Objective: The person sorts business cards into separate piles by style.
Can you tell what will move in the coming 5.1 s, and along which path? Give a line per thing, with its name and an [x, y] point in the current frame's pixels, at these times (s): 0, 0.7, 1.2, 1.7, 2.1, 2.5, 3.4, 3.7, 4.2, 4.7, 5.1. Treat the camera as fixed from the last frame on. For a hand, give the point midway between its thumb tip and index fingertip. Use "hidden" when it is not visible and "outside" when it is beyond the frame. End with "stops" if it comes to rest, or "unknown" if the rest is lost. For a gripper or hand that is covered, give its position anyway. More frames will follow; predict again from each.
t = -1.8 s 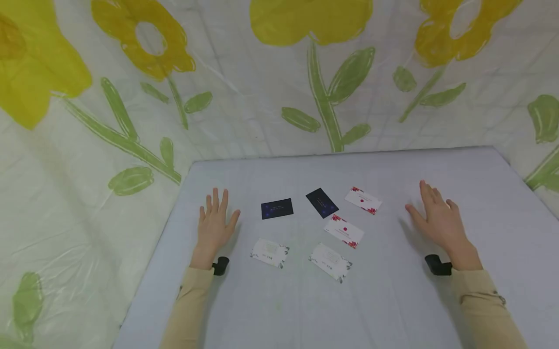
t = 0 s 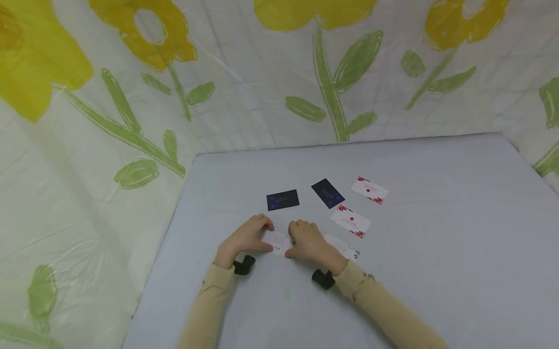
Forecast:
white card with green leaves: [278, 243] [287, 224] [288, 226] [288, 226] [286, 227] [286, 227] [286, 227] [286, 227] hidden hidden hidden
white card with green leaves: [341, 248] [341, 248] [341, 248] [341, 248] [341, 248] [341, 248] [341, 246] [329, 237] [292, 226] [285, 226] [286, 227]
left hand: [269, 240] [273, 221] [275, 220] [276, 222] [287, 220] [324, 237] [327, 242] [313, 228] [277, 219] [272, 219] [273, 221]
right hand: [285, 246] [296, 221] [297, 219] [298, 222] [311, 216] [343, 244] [344, 254] [337, 232] [302, 217] [296, 218] [296, 220]

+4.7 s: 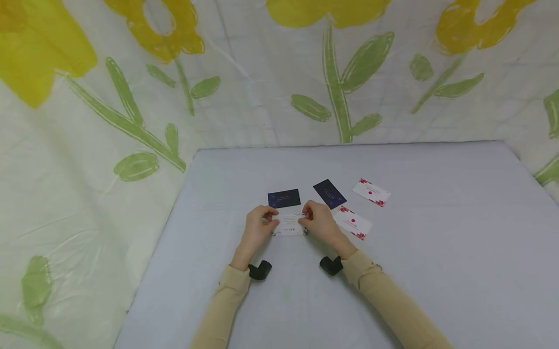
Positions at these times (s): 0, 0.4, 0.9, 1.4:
left hand: [274, 218] [275, 220] [275, 221] [311, 210]
right hand: [298, 217] [298, 219] [299, 220] [333, 199]

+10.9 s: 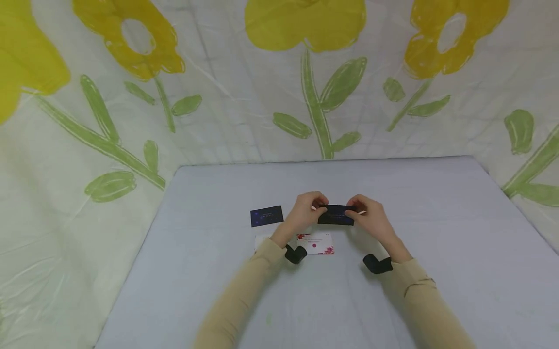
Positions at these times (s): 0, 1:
dark blue business card: [336, 214] [356, 240]
left hand: [324, 207] [339, 235]
right hand: [343, 210] [360, 234]

